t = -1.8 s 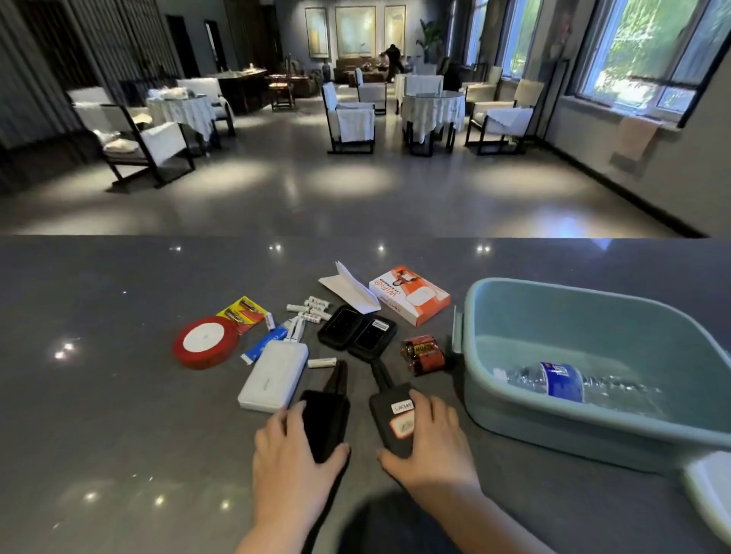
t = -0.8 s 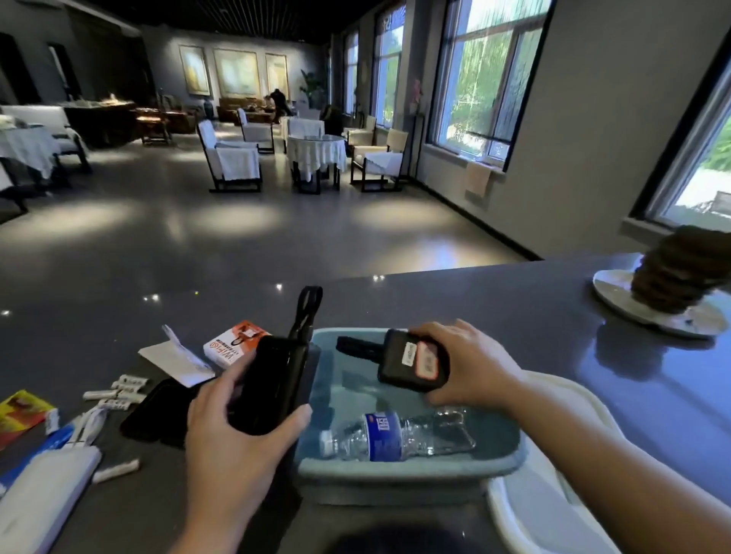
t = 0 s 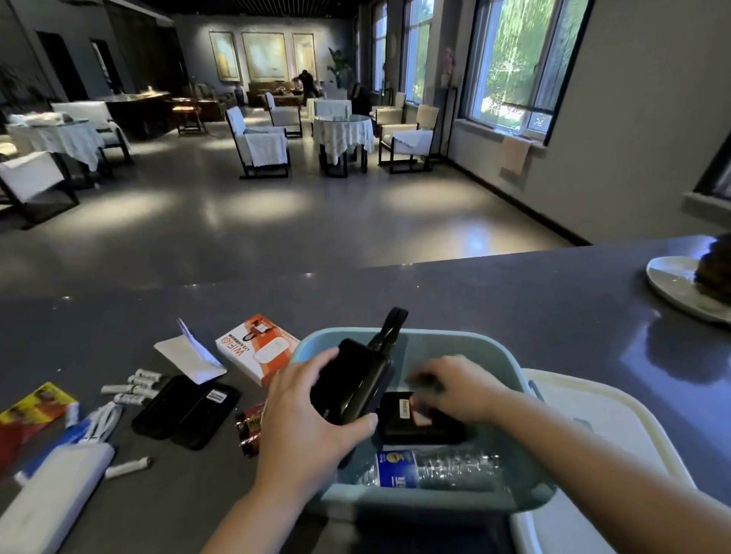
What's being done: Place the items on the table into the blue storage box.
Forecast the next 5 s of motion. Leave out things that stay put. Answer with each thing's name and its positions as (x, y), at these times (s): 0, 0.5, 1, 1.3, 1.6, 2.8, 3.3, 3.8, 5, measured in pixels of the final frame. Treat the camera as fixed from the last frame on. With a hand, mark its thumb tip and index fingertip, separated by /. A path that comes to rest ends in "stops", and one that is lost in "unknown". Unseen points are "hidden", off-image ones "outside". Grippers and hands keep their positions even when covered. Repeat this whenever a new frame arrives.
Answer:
plain black power bank with strap: (346, 386) (398, 377) (407, 365) (400, 413) (400, 412) (406, 416) stops
pack of large red batteries: (251, 428) (251, 428) (251, 428) (251, 428) (251, 428) (246, 427) (380, 368) (467, 392) hidden
black pocket WiFi device with white label: (206, 415) (206, 415) (206, 415) (206, 415) (206, 415) (207, 428) (183, 402) (360, 385) (328, 382)
small white battery: (128, 467) (128, 467) (128, 467) (128, 467) (128, 467) (128, 467) (128, 467) hidden outside
left hand: (375, 418)/(345, 349) (402, 395)/(379, 350) (382, 403)/(362, 372) (333, 403)/(322, 379) (321, 410)/(322, 396) (210, 446)/(203, 404) (207, 418)/(180, 391) (371, 407)/(365, 369) outside
right hand: (411, 396)/(409, 384) (423, 346)/(414, 337) (381, 381)/(398, 328) (401, 442)/(386, 400) (398, 439)/(381, 389) (221, 434)/(252, 398) (349, 399)/(377, 332) (467, 412)/(464, 376) (323, 378)/(344, 348)

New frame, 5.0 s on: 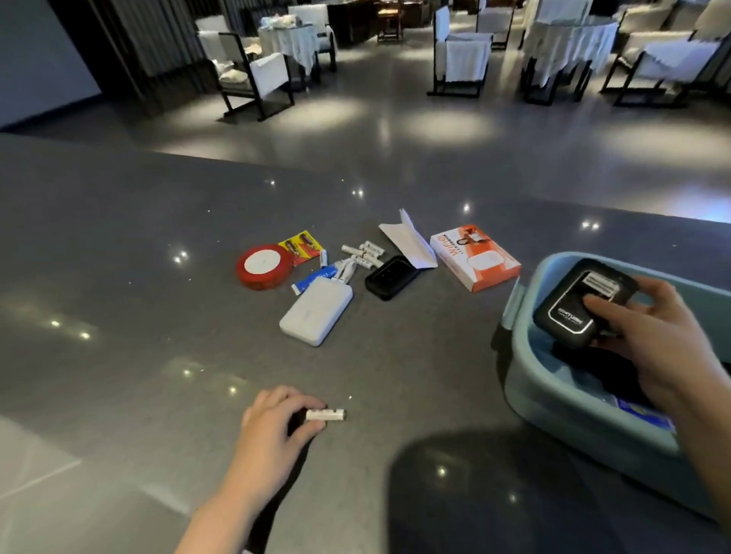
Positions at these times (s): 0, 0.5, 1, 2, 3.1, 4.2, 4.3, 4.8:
black pocket WiFi device with white label: (584, 303) (579, 310) (540, 351) (543, 350) hidden hidden hidden hidden
plain black pocket WiFi device: (392, 276) (392, 276) (392, 276) (392, 276) (401, 282) hidden hidden (555, 347)
orange and white WiFi box: (475, 256) (475, 256) (475, 256) (475, 256) (466, 253) (683, 365) (680, 364) (681, 359)
small white battery: (326, 415) (455, 312) (548, 299) (579, 374) hidden hidden hidden (614, 365)
left hand: (326, 424)/(326, 412) (461, 326)/(465, 314) (558, 305)/(553, 294) (551, 315)/(548, 284) (413, 290)/(396, 260) (597, 336)/(574, 307) (581, 338)/(565, 309) (613, 288)/(609, 272)
right hand: (585, 296)/(614, 274) (579, 305)/(596, 274) (546, 332)/(563, 318) (566, 353)/(585, 351) (450, 262)/(497, 233) (713, 397)/outside (709, 394)/outside (688, 358)/(710, 307)

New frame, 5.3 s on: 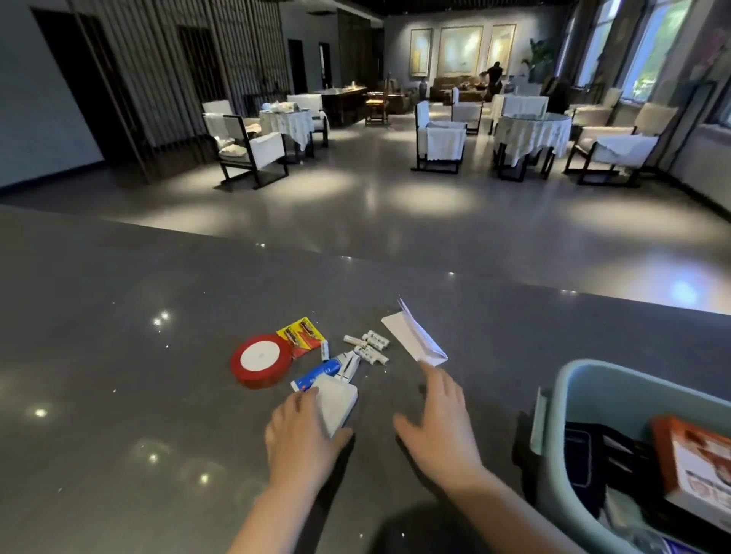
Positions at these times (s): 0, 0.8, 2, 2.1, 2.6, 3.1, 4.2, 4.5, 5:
folded white paper leaflet: (415, 335) (411, 331) outside outside outside outside outside stops
white power bank with strap: (329, 406) (328, 401) (639, 440) (644, 440) (651, 438) (658, 440) outside (679, 500) (601, 456)
left hand: (352, 421)/(317, 380) (360, 408)/(326, 362) (714, 477)/(643, 367) (716, 476)/(643, 366) (718, 473)/(648, 363) outside/(662, 370) (652, 429)/(653, 405) (567, 408)/(582, 393) (573, 410)/(579, 390)
right hand: (395, 410)/(418, 356) (425, 346)/(437, 345) outside outside outside outside outside (651, 492)/(664, 430) (571, 412)/(617, 418)

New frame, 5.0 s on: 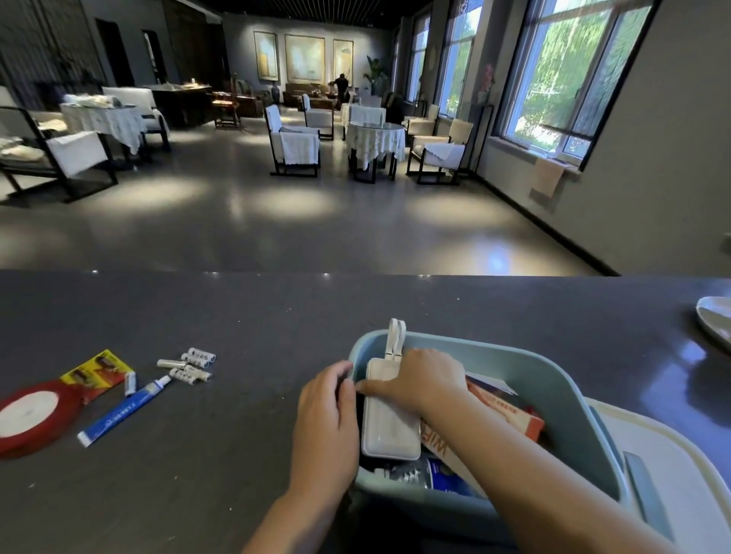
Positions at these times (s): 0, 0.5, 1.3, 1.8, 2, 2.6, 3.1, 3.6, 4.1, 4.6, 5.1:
orange and white WiFi box: (482, 428) (477, 434) (477, 411) stops
small white battery: (201, 354) (201, 354) (201, 354) (201, 354) (201, 354) (201, 354) (211, 353) (263, 327) (452, 401) (430, 389) (423, 406)
small white battery: (194, 360) (194, 360) (194, 360) (194, 360) (194, 360) (194, 360) (206, 345) (220, 325) (389, 394) (419, 419) hidden
left hand: (347, 378)/(355, 359) (427, 429)/(405, 350) (414, 403)/(409, 362) (229, 440)/(234, 411) (140, 468)/(147, 436) (177, 358)/(177, 342) (210, 355)/(193, 346) (232, 333)/(227, 312) (410, 409)/(397, 368) (440, 442)/(424, 401) (416, 398)/(415, 389)
right hand: (358, 380)/(399, 374) (428, 414)/(426, 369) (452, 433)/(440, 377) (263, 460)/(242, 441) (197, 474)/(181, 453) (203, 358)/(178, 336) (208, 362)/(209, 343) (251, 344)/(268, 320) (434, 429)/(452, 387) (424, 406)/(427, 378) (416, 426)/(416, 391)

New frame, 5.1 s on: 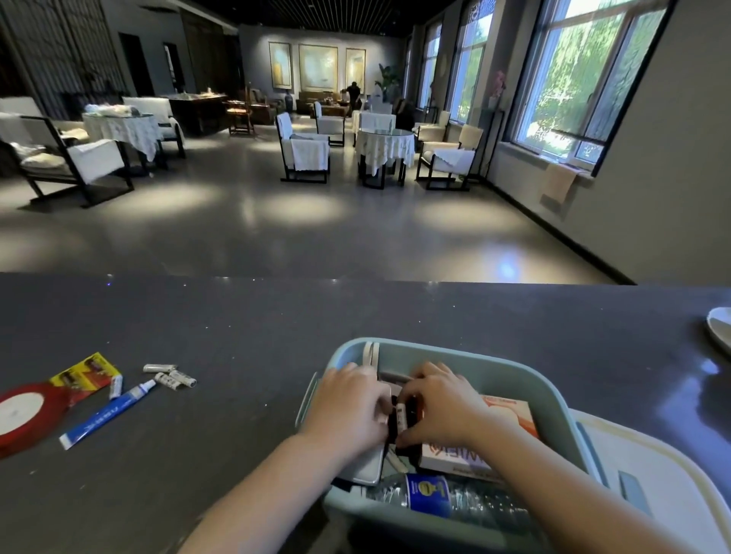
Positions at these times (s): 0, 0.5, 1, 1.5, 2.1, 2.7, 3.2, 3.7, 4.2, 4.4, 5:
orange and white WiFi box: (477, 435) (477, 435) (477, 435) (477, 435) (477, 435) (477, 435) (477, 435) (477, 435) (470, 452) (479, 437) (480, 438)
small white battery: (168, 380) (168, 380) (168, 380) (168, 380) (171, 384) (182, 373) (371, 407) (379, 425) hidden hidden hidden
small white battery: (183, 377) (183, 377) (183, 377) (183, 377) (186, 382) (211, 391) (425, 425) hidden hidden hidden hidden
left hand: (391, 409)/(392, 401) (361, 412)/(370, 405) (340, 403)/(350, 397) (97, 428)/(107, 410) (184, 382)/(175, 365) (193, 387)/(193, 358) (386, 424)/(384, 385) (397, 438)/(398, 397) (407, 443)/(410, 418) (405, 438)/(411, 422) (162, 413)/(168, 390)
right hand: (393, 439)/(397, 402) (399, 425)/(398, 398) (384, 436)/(389, 367) (170, 418)/(165, 395) (176, 390)/(164, 371) (194, 412)/(212, 380) (409, 454)/(423, 406) (392, 443)/(397, 399) (442, 482)/(431, 410) (447, 468)/(442, 395) (160, 426)/(141, 401)

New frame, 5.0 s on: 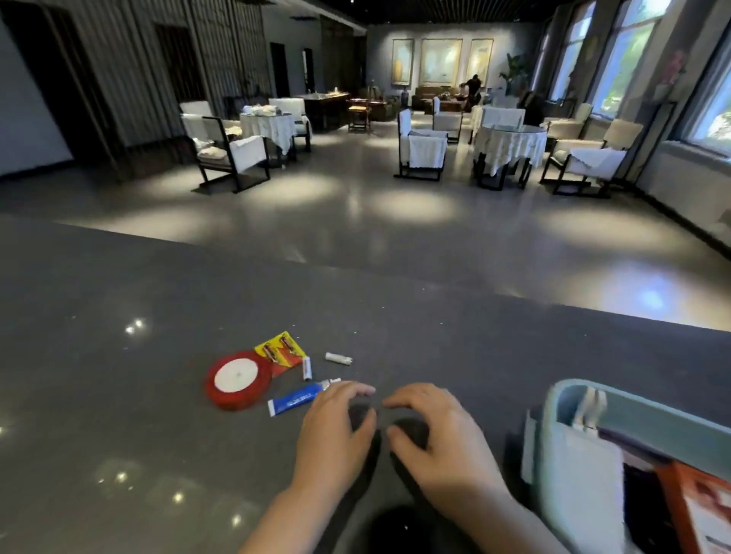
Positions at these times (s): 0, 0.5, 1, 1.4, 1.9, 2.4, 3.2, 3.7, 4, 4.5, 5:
small white battery: (338, 359) (334, 357) (340, 364) (341, 358) (606, 406) outside (619, 507) hidden hidden hidden hidden
small white battery: (307, 368) (307, 369) (307, 371) (305, 364) (545, 399) (653, 521) hidden hidden hidden hidden hidden
red ribbon roll with white center: (238, 378) (238, 378) (238, 378) (238, 378) (238, 378) (238, 378) (238, 378) (238, 378) (238, 378) (244, 375) (382, 382)
blue glue tube: (300, 397) (300, 397) (300, 397) (300, 397) (300, 397) (300, 397) (300, 397) (300, 397) (300, 397) (302, 407) (452, 394)
left hand: (373, 414)/(379, 392) (315, 363)/(321, 345) (319, 371)/(319, 349) (320, 363)/(315, 343) (569, 421)/(555, 380) outside/(680, 488) (614, 485)/(612, 434) (479, 451)/(482, 432) (285, 427)/(283, 398) (267, 392)/(223, 354) (415, 420)/(362, 343)
right hand: (393, 434)/(380, 406) (333, 352)/(328, 343) (335, 373)/(336, 349) (331, 371)/(340, 348) (591, 428)/(610, 389) outside (626, 537)/(617, 493) (520, 447)/(515, 428) (329, 437)/(319, 410) (301, 402)/(301, 386) (455, 403)/(454, 392)

